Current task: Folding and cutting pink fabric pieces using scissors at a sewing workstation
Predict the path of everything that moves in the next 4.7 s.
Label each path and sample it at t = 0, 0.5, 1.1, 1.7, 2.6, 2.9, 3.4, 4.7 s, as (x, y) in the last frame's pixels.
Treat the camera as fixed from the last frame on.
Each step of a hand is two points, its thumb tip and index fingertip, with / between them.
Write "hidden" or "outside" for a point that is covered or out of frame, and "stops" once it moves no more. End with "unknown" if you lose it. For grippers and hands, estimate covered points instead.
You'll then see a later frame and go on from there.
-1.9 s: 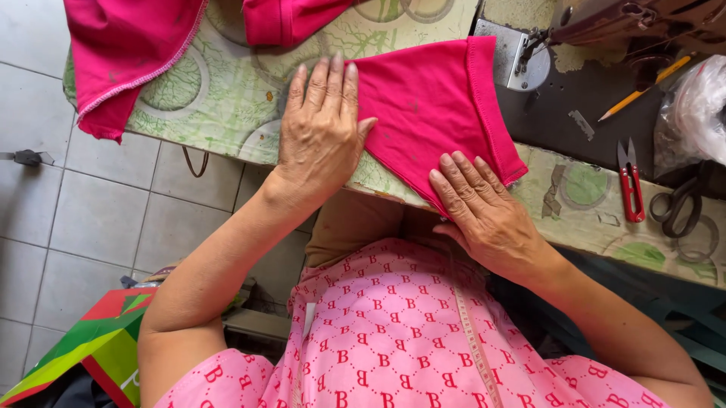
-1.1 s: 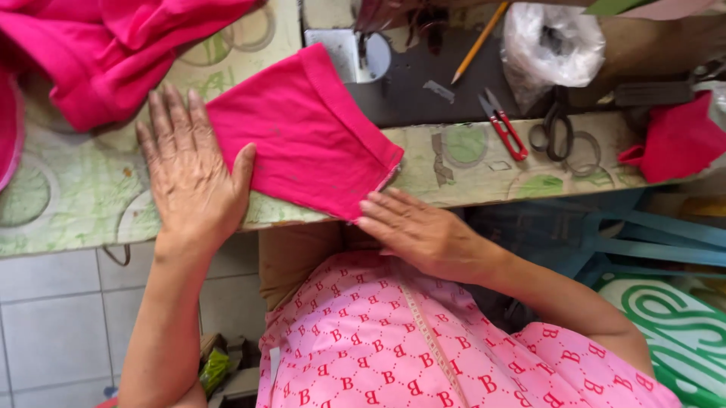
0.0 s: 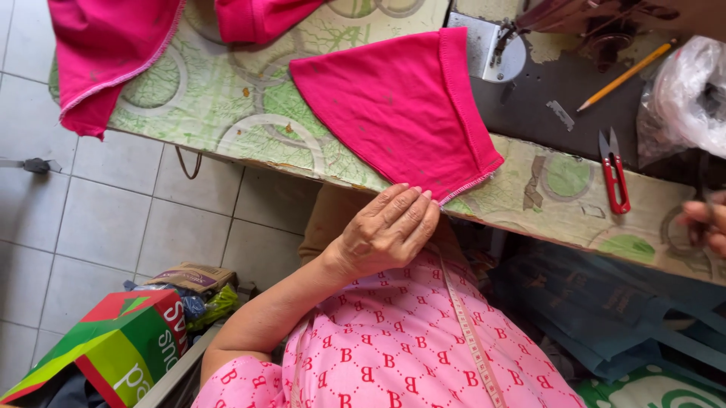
large black scissors: (703, 187) (715, 298) (505, 247) (479, 222) (478, 224) (474, 218) (472, 219) (451, 203)
left hand: (431, 217)/(437, 205) (430, 211)/(437, 198) (431, 208)/(438, 195) (428, 202)/(436, 194) (429, 205)/(435, 196) (430, 203)/(436, 196) (429, 205)/(434, 197) (417, 208)/(427, 198)
right hand: (681, 202)/(692, 227) (657, 334)/(659, 328) (545, 300)/(550, 310) (506, 274)/(528, 275) (500, 280)/(532, 275) (494, 279)/(527, 269) (493, 274)/(529, 265) (473, 263)/(508, 247)

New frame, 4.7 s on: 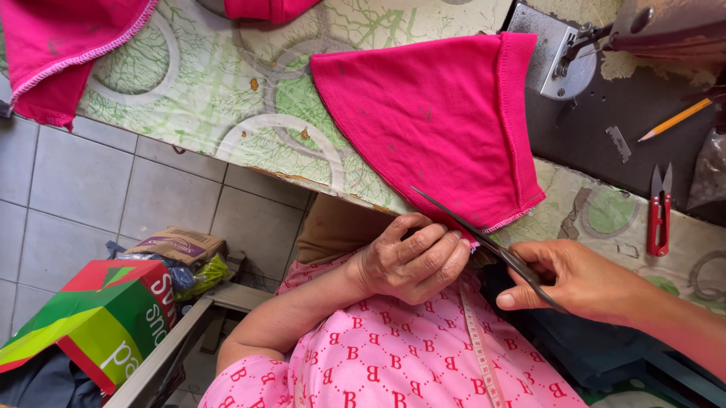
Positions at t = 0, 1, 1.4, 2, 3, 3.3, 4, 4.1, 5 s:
pink fabric sleeve piece with cuff: (437, 127) (433, 129) (431, 129) (427, 125) (453, 140) (449, 140) (453, 137) (454, 138) (447, 130)
large black scissors: (488, 244) (475, 239) (474, 235) (464, 230) (473, 232) stops
left hand: (456, 258)/(468, 245) (450, 261)/(463, 249) (448, 261)/(461, 249) (446, 275)/(453, 255) (510, 53)/(510, 30) (501, 48)/(487, 21) (519, 56)/(523, 31) (521, 56)/(524, 31) (363, 142)/(358, 103)
right hand: (497, 300)/(536, 286) (479, 294)/(519, 278) (478, 289)/(513, 279) (465, 285)/(505, 272) (472, 282)/(523, 273) (475, 280)/(521, 273) (473, 282)/(523, 272) (473, 282)/(523, 271) (479, 284)/(518, 273)

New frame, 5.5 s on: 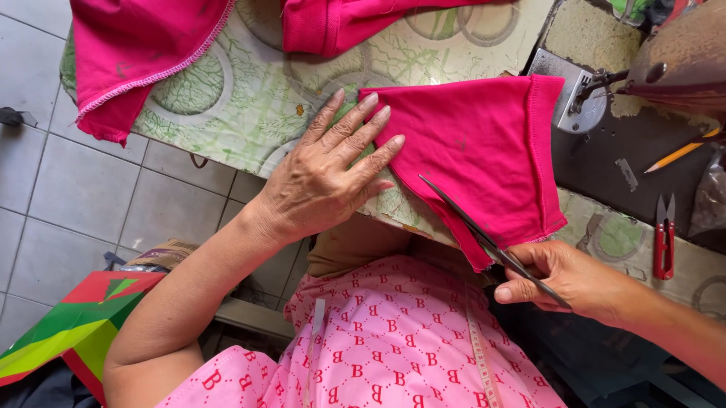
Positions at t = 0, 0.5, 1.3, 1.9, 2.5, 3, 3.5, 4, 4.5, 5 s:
large black scissors: (490, 244) (487, 249) (477, 240) (469, 234) (463, 225) (464, 227) (483, 235) stops
left hand: (396, 179)/(402, 141) (391, 176)/(400, 137) (393, 177)/(387, 139) (393, 176)/(385, 139) (391, 175)/(383, 138) (392, 170)/(384, 127) (383, 170)/(381, 151) (376, 135)/(358, 126) (376, 126)/(357, 125) (369, 146)/(363, 132)
right hand: (496, 297)/(536, 287) (490, 299)/(532, 296) (477, 294)/(519, 290) (468, 287)/(507, 282) (458, 277)/(492, 273) (457, 278)/(498, 273) (486, 287)/(524, 280) stops

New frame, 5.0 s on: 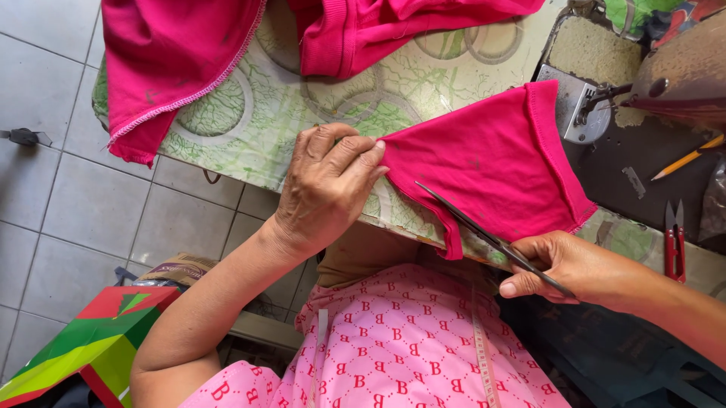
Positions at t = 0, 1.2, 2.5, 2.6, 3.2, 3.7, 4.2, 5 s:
large black scissors: (495, 240) (475, 230) (467, 224) (467, 225) (460, 222) (457, 221) (450, 220) (453, 214)
left hand: (387, 160)/(381, 148) (383, 160)/(379, 147) (377, 159)/(375, 148) (377, 159)/(375, 148) (376, 160)/(373, 150) (373, 159)/(370, 151) (373, 161)/(370, 156) (382, 144)/(375, 140)
right hand: (501, 291)/(534, 283) (477, 282)/(505, 276) (469, 275)/(498, 268) (468, 277)/(497, 270) (456, 271)/(489, 265) (454, 274)/(475, 270) (443, 269)/(472, 268) (445, 267)/(474, 269)

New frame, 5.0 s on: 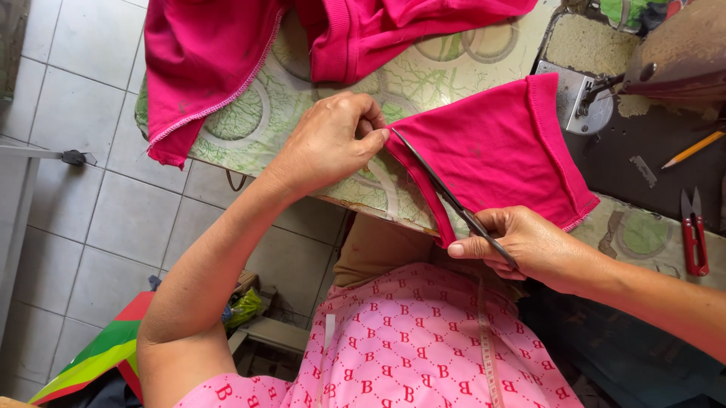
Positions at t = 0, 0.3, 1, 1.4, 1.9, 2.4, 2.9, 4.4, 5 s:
large black scissors: (456, 204) (457, 205) (456, 206) (459, 208) (453, 206) (442, 198) (440, 199) (434, 192) (587, 247)
narrow pink fabric strip: hidden hidden hidden hidden hidden hidden hidden (416, 191) (397, 204)
left hand: (385, 138)/(379, 136) (385, 137)/(383, 136) (384, 139)/(382, 139) (384, 140)/(381, 139) (386, 137)/(381, 138) (388, 138)/(380, 139) (386, 137)/(378, 137) (389, 150)/(385, 150) (351, 167)/(345, 168)
right hand: (450, 255)/(479, 257) (446, 256)/(475, 258) (439, 251)/(471, 254) (441, 254)/(474, 253) (432, 247)/(464, 248) (422, 240)/(456, 240) (422, 243)/(454, 242) (413, 235)/(444, 232) (564, 298)/(594, 265)

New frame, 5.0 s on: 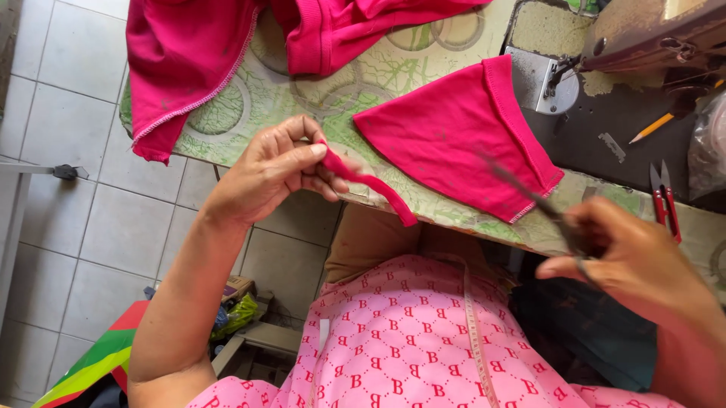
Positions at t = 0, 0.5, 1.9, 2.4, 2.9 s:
pink fabric sleeve piece with cuff: (465, 138) (465, 138) (465, 138) (478, 140) (470, 159)
large black scissors: (544, 207) (641, 150) (720, 159) stops
narrow pink fabric strip: (369, 181) (586, 283) (650, 120) (689, 155) (689, 155)
left hand: (327, 151)/(321, 153) (598, 264)/(590, 257) (618, 267)/(625, 266) (446, 130)/(457, 121) (514, 189)/(534, 163)
right hand: (543, 273)/(570, 240) (598, 203)/(659, 178) (641, 153)/(681, 112) (535, 321)/(520, 307) (466, 290)/(461, 270)

